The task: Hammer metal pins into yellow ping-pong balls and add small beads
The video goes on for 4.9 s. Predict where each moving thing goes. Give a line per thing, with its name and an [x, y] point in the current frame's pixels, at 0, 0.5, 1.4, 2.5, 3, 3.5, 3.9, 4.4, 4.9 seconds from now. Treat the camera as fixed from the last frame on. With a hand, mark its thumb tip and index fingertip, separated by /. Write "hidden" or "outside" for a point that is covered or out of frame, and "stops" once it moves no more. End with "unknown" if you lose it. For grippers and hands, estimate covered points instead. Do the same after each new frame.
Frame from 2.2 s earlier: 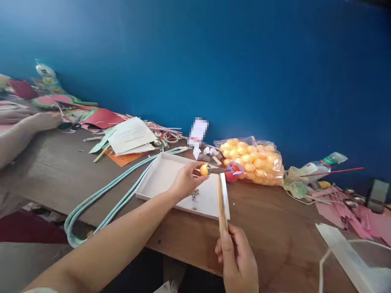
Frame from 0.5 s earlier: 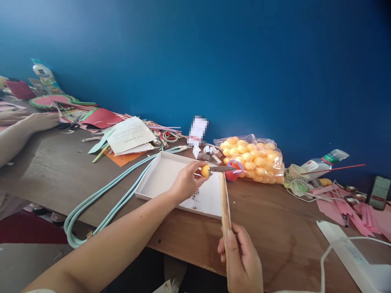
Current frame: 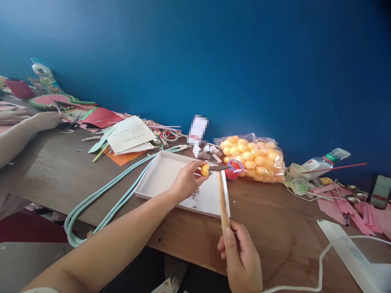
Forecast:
wooden-handled hammer: [225, 215] [225, 215] [225, 217] [262, 228] [260, 222] stops
small metal pin: hidden hidden hidden hidden hidden hidden [208, 183] [209, 179] [214, 177]
right hand: [230, 232]/[225, 226] [229, 232]/[224, 227] [229, 234]/[225, 229] [267, 235]/[268, 235] [240, 210]/[239, 202] [202, 190]/[199, 191] [208, 182]/[208, 185] [211, 180]/[210, 181] [217, 177]/[215, 179]

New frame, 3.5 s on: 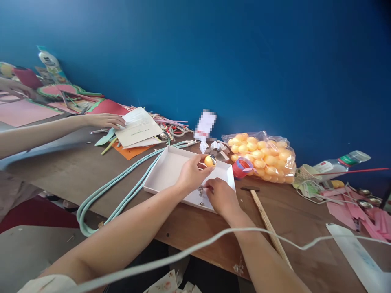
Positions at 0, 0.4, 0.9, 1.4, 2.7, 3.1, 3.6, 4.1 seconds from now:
yellow ball with metal cap: [210, 161] [210, 163] [212, 164] [215, 167] [217, 172] stops
small metal pin: hidden [216, 181] [218, 177] [223, 176] stops
left hand: [213, 167]/[210, 159] [214, 168]/[210, 160] [217, 168]/[215, 163] [221, 172]/[217, 167] [222, 179]/[219, 166] stops
right hand: [209, 187]/[205, 188] [217, 180]/[216, 183] [220, 178]/[218, 179] [226, 176]/[224, 177] [227, 177]/[227, 176] stops

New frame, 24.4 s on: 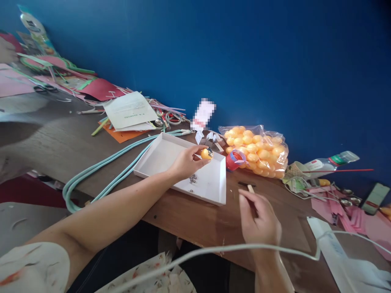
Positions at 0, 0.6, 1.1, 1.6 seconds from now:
left hand: [209, 160]/[208, 149] [204, 154]/[202, 143] [205, 154]/[202, 144] [209, 157]/[206, 147]
right hand: [244, 198]/[241, 192] [194, 173]/[192, 174] [194, 177]/[192, 178] [211, 167]/[211, 170]

